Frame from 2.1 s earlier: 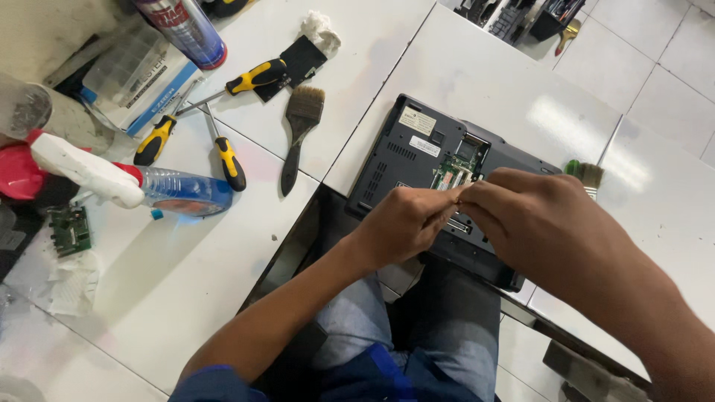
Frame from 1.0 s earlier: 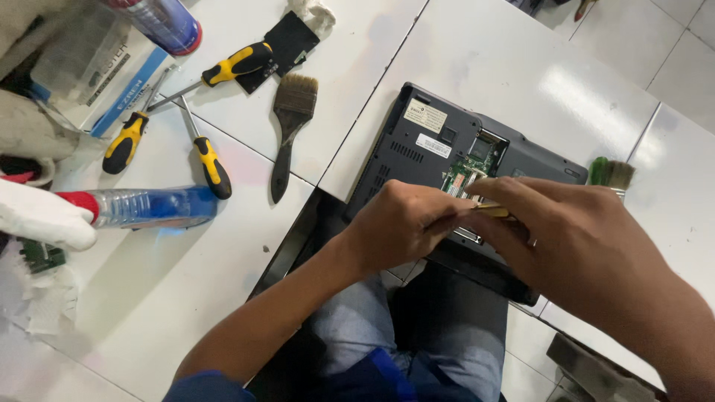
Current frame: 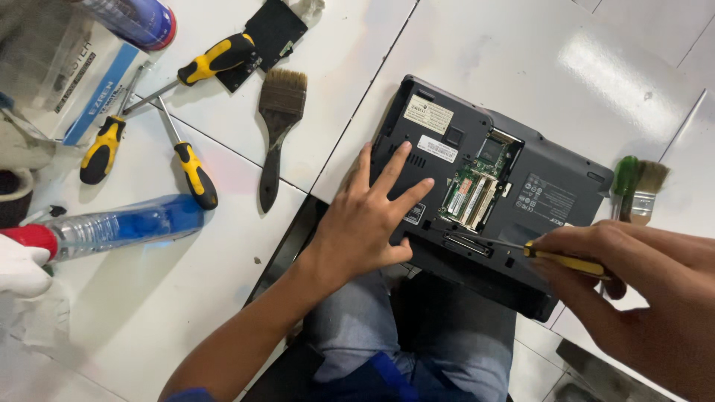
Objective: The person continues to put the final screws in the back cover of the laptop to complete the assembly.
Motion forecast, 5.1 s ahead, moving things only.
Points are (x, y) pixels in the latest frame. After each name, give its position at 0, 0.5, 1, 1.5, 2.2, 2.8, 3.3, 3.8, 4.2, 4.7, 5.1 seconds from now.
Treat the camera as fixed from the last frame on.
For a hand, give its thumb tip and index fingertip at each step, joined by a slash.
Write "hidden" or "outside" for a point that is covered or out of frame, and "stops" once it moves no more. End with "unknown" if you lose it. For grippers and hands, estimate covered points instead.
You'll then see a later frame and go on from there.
thin yellow-handled screwdriver: (534, 251) (502, 253) (501, 237) (486, 247) (470, 245) (492, 241) (514, 234) (508, 239) (503, 243) (469, 254) (500, 220)
left hand: (401, 239)/(431, 182) (408, 241)/(425, 193) (408, 242)/(425, 192) (409, 241)/(425, 191) (448, 244)/(491, 239) (462, 240)/(480, 239) (441, 233)/(454, 244) (470, 232)/(482, 231) (456, 238)/(485, 237) (465, 255)/(451, 260) (465, 245)/(465, 243)
right hand: (532, 258)/(541, 248) (497, 269)/(503, 248) (474, 249)/(512, 252) (480, 283)/(509, 280) (494, 286)/(475, 252) (489, 265)/(514, 254) (486, 237)/(546, 272) (497, 246)/(533, 263) (531, 282)/(519, 259) (494, 283)/(488, 279) (474, 245)/(521, 247)

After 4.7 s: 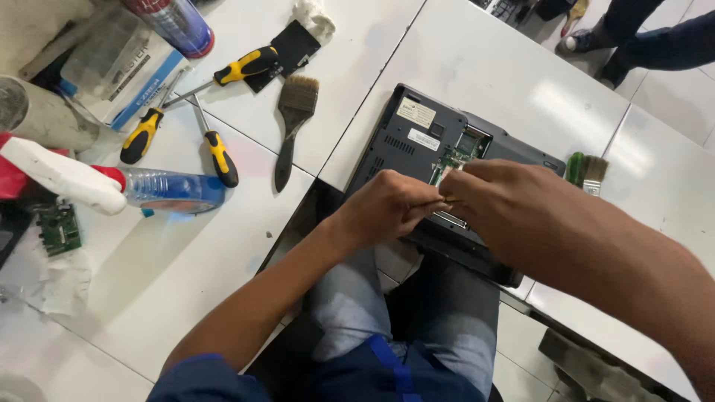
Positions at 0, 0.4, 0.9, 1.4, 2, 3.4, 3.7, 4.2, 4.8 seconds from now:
thin yellow-handled screwdriver: (446, 201) (468, 176) (457, 189) (467, 195) (464, 192) (447, 179) (465, 180) hidden hidden
left hand: (443, 207)/(433, 212) (443, 202)/(444, 201) (447, 202)/(455, 190) (440, 204)/(469, 189) (445, 202)/(460, 193) (446, 190)/(444, 180) (460, 198)/(462, 184) (464, 189)/(466, 179) (466, 197)/(467, 196)
right hand: (464, 216)/(460, 213) (449, 190)/(484, 193) (440, 195)/(472, 212) (460, 210)/(477, 205) (456, 209)/(464, 198) (451, 200)/(451, 179) (497, 192)/(497, 180) (476, 197)/(480, 184) (466, 195)/(481, 191)

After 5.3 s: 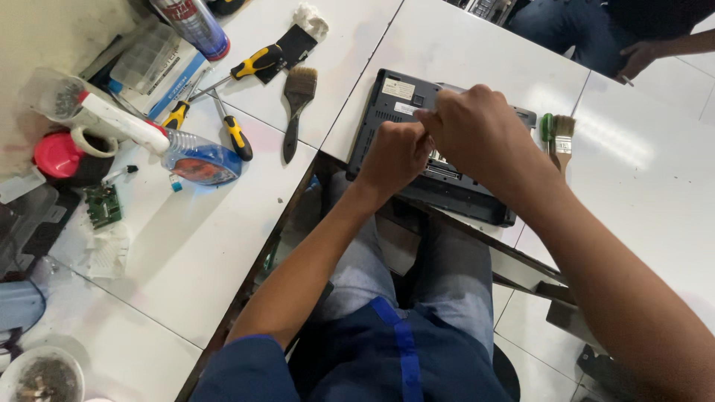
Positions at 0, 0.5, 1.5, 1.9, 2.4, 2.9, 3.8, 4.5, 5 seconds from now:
thin yellow-handled screwdriver: hidden hidden hidden hidden hidden hidden (517, 145) (470, 145) (446, 150)
left hand: (435, 138)/(425, 150) (435, 139)/(431, 131) (427, 147)/(417, 151) (422, 145)/(432, 137) (429, 145)/(437, 138) (430, 142)/(432, 139) (391, 170)/(408, 121) (405, 174)/(407, 128) (405, 172)/(407, 126)
right hand: (421, 117)/(437, 126) (422, 102)/(451, 129) (434, 129)/(438, 129) (427, 137)/(446, 133) (431, 135)/(460, 140) (443, 137)/(471, 145) (524, 152)/(520, 147) (473, 157)/(471, 142) (440, 168)/(463, 163)

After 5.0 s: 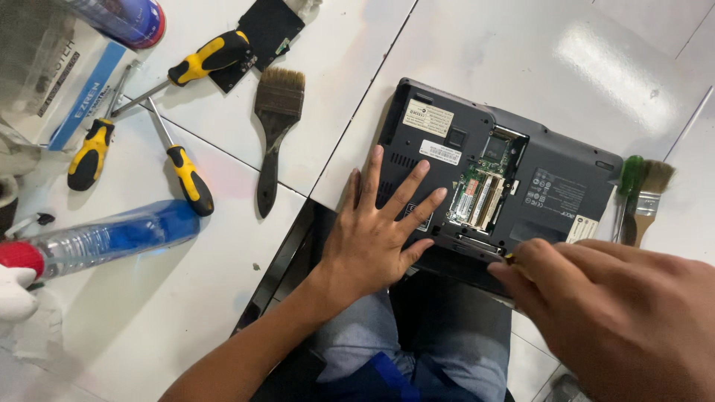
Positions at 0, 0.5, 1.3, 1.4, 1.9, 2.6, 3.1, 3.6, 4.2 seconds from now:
left hand: (434, 244)/(446, 189) (436, 243)/(450, 191) (493, 269)/(494, 244) (477, 240)/(495, 238) (506, 262)/(500, 251) (503, 251)/(503, 242) (485, 255)/(485, 241) (499, 259)/(510, 207) (509, 235)/(521, 263)
right hand: (496, 288)/(533, 287) (528, 293)/(519, 274) (531, 273)/(547, 297) (474, 279)/(516, 228) (513, 248)/(552, 261) (544, 284)/(525, 253) (491, 292)/(502, 234) (482, 195)/(489, 190) (526, 345)/(535, 340)

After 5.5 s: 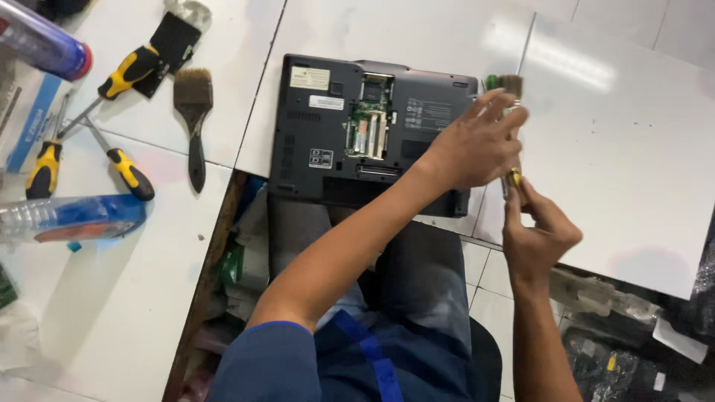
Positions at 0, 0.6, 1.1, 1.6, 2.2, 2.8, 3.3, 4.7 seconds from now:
thin yellow-handled screwdriver: (514, 179) (472, 200) (472, 200) hidden hidden hidden hidden hidden
green-handled screwdriver: (492, 84) (495, 90) (525, 68) (459, 72) (352, 98) (344, 104) (321, 110) hidden
paintbrush with light wooden handle: (511, 95) (511, 95) (512, 90) (450, 49) stops
left hand: (511, 158)/(508, 148) (485, 166)/(483, 155) (440, 157)/(443, 148) (339, 127)/(344, 97) (338, 125)/(343, 98) (338, 126)/(342, 97) (330, 125)/(334, 105) (345, 155)/(340, 163)
right hand: (511, 187)/(523, 175) (488, 103)/(504, 86) (520, 65)/(529, 55) (489, 54)/(488, 42) (373, 115)/(376, 96) (361, 121)/(362, 101) (327, 127)/(330, 110) (349, 135)/(339, 140)

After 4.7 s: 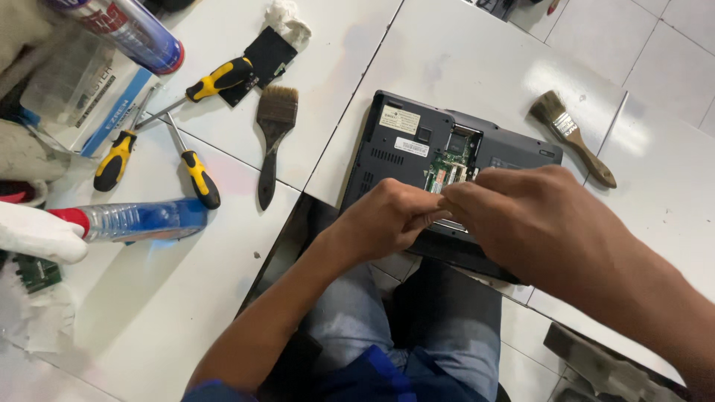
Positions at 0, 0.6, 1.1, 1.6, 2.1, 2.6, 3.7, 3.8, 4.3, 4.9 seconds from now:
green-handled screwdriver: hidden (451, 213) (445, 209) (439, 205) (450, 197) (460, 213) (457, 210) (456, 209) (453, 203) hidden
left hand: (440, 215)/(434, 222) (439, 216)/(457, 210) (425, 219)/(426, 222) (433, 212)/(433, 212) (443, 213)/(444, 195) (445, 221)/(459, 207) (442, 214)/(426, 222) (440, 214)/(435, 222) (443, 213)/(443, 217) (454, 209)/(439, 218)
right hand: (466, 209)/(455, 211) (454, 232)/(474, 213) (441, 231)/(433, 204) (426, 237)/(423, 171) (444, 231)/(434, 172) (453, 241)/(445, 179) (461, 252)/(436, 200) (456, 239)/(471, 224) (449, 222)/(472, 219) (461, 192)/(473, 209)

